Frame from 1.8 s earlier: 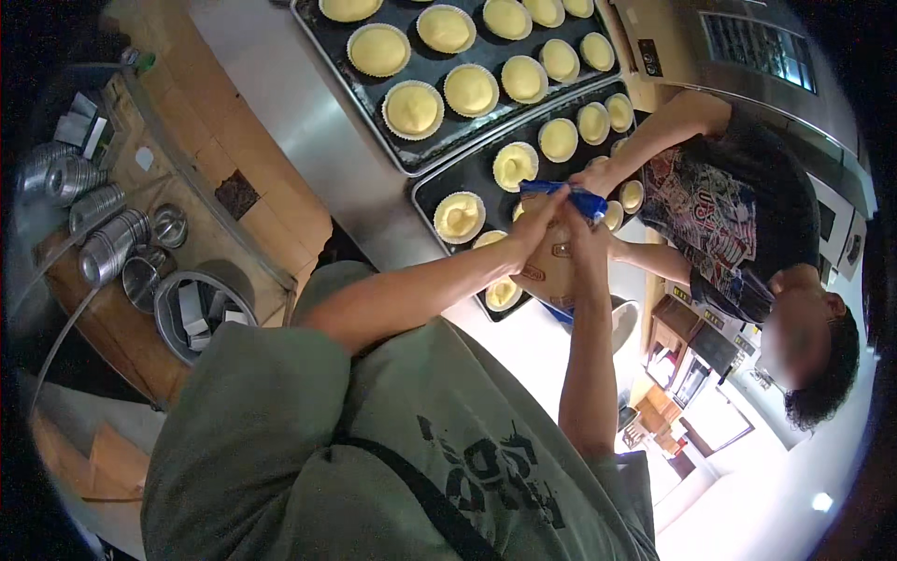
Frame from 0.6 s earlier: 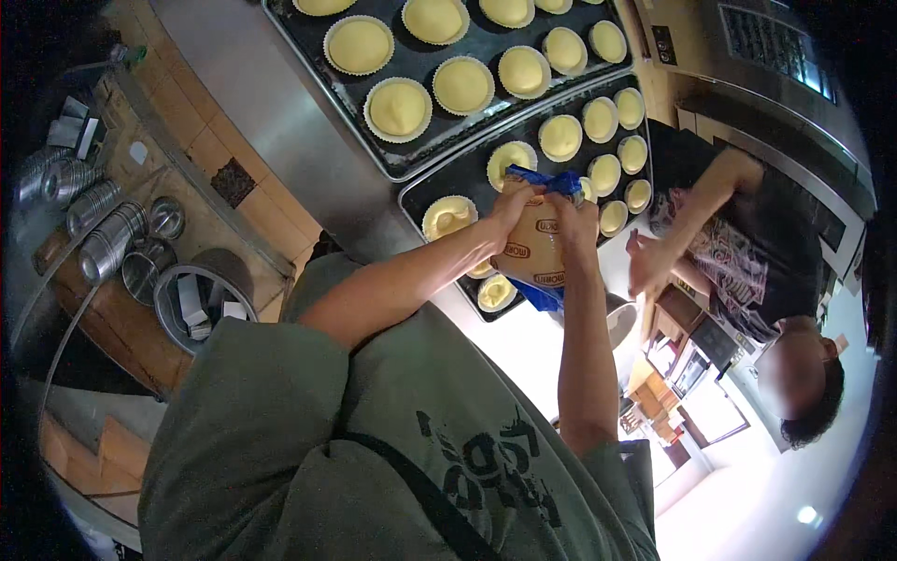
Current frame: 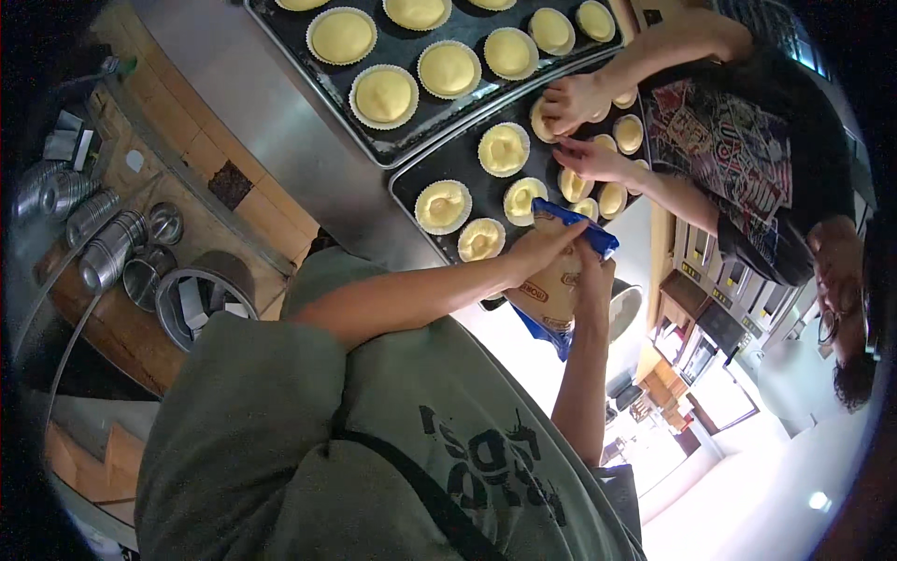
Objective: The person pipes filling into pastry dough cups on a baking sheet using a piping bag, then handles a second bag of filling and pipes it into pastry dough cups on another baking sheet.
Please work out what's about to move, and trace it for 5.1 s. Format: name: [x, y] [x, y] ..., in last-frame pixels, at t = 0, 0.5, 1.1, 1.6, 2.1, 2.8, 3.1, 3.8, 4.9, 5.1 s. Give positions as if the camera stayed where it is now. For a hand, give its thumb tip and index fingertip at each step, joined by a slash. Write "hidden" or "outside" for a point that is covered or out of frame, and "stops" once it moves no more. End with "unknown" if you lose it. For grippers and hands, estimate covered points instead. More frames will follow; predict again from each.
tan and blue bag of filling: [558, 280] [548, 269] [560, 276] [575, 303] [559, 314] [552, 308] [552, 308] [547, 312] [549, 327] [565, 316]
left hand: [582, 224]/[573, 231] [555, 215]/[557, 229] [570, 217]/[574, 234] [587, 323]/[582, 292] [574, 320]/[572, 304] [563, 310]/[565, 299] [563, 310]/[566, 298] [567, 319]/[565, 305] [546, 354]/[544, 334] [572, 345]/[569, 318]
right hand: [582, 235]/[579, 234] [560, 223]/[562, 229] [575, 232]/[570, 235] [603, 275]/[589, 270] [570, 271]/[562, 264] [565, 269]/[559, 264] [566, 269]/[560, 263] [569, 281]/[562, 270] [575, 318]/[563, 305] [596, 298]/[586, 286]

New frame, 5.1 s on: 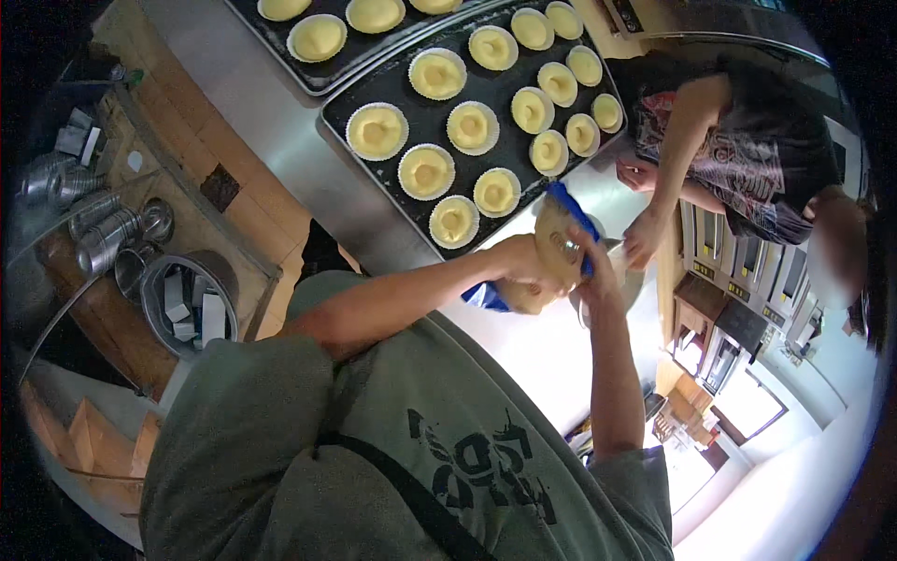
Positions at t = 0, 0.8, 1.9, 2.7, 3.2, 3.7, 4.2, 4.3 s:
tan and blue bag of filling: [544, 262] [581, 213] [568, 232] [549, 236] [561, 313] [582, 383] [584, 349] [586, 349]
left hand: [556, 297]/[551, 271] [591, 193]/[597, 198] [592, 224]/[591, 224] [571, 236]/[560, 222] [545, 345]/[556, 295] [569, 397]/[584, 368] [573, 373]/[582, 333] [571, 375]/[584, 334]
right hand: [576, 230]/[565, 225] [578, 152]/[572, 168] [579, 187]/[572, 184] [589, 201]/[573, 197] [600, 358]/[594, 299] [522, 192]/[524, 189] [522, 173]/[526, 172] [528, 177]/[531, 176]

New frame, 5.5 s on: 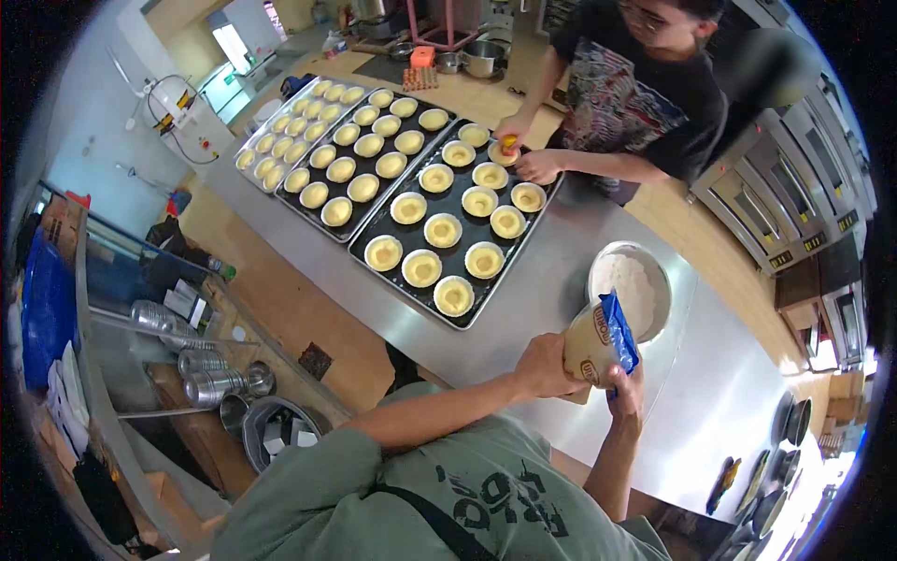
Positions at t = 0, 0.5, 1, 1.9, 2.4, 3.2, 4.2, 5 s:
tan and blue bag of filling: [591, 351] [590, 378] [598, 469] [557, 447] [573, 454] [595, 441] [538, 282] [518, 231]
left hand: [588, 381]/[579, 344] [574, 406]/[575, 385] [567, 481]/[581, 464] [524, 462]/[542, 448] [538, 468]/[555, 451] [566, 462]/[575, 437] [535, 246]/[544, 258] [503, 210]/[527, 213]
right hand: [614, 371]/[615, 326] [605, 404]/[628, 365] [599, 492]/[623, 471] [548, 472]/[588, 453] [569, 476]/[602, 455] [594, 462]/[615, 439] [542, 252]/[548, 259] [504, 200]/[513, 209]

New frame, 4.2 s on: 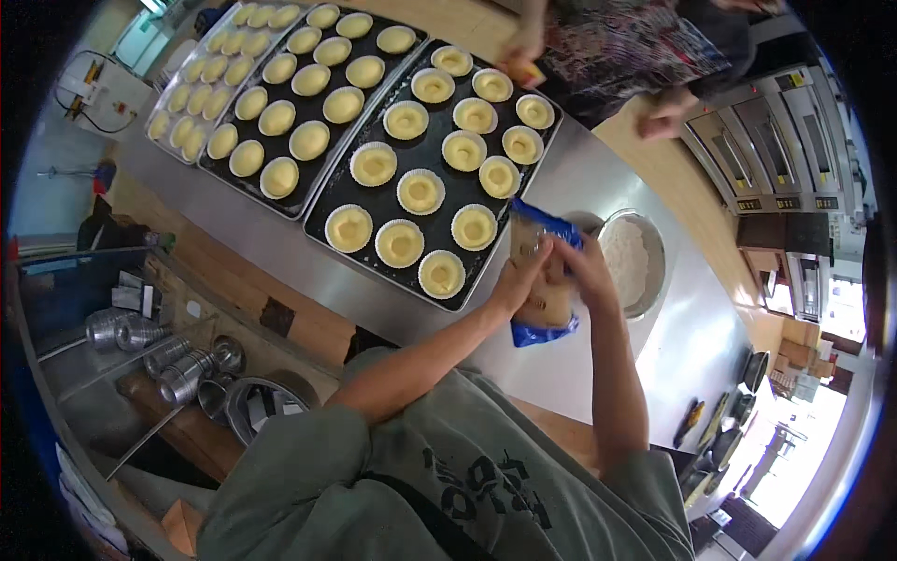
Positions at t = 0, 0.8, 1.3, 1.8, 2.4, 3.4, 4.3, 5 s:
tan and blue bag of filling: [544, 275] [509, 195] [514, 194] [450, 149] [452, 153] [527, 156] [536, 158] [564, 180]
left hand: [547, 241]/[548, 240] [488, 166]/[517, 170] [489, 161]/[526, 171] [434, 120]/[469, 130] [428, 134]/[462, 135] [502, 129]/[527, 133] [518, 124]/[545, 133] [579, 154]/[584, 165]
right hand: [550, 241]/[551, 241] [488, 153]/[499, 163] [491, 151]/[508, 160] [424, 106]/[443, 118] [425, 115]/[440, 122] [504, 114]/[518, 120] [519, 113]/[529, 122] [557, 136]/[560, 145]

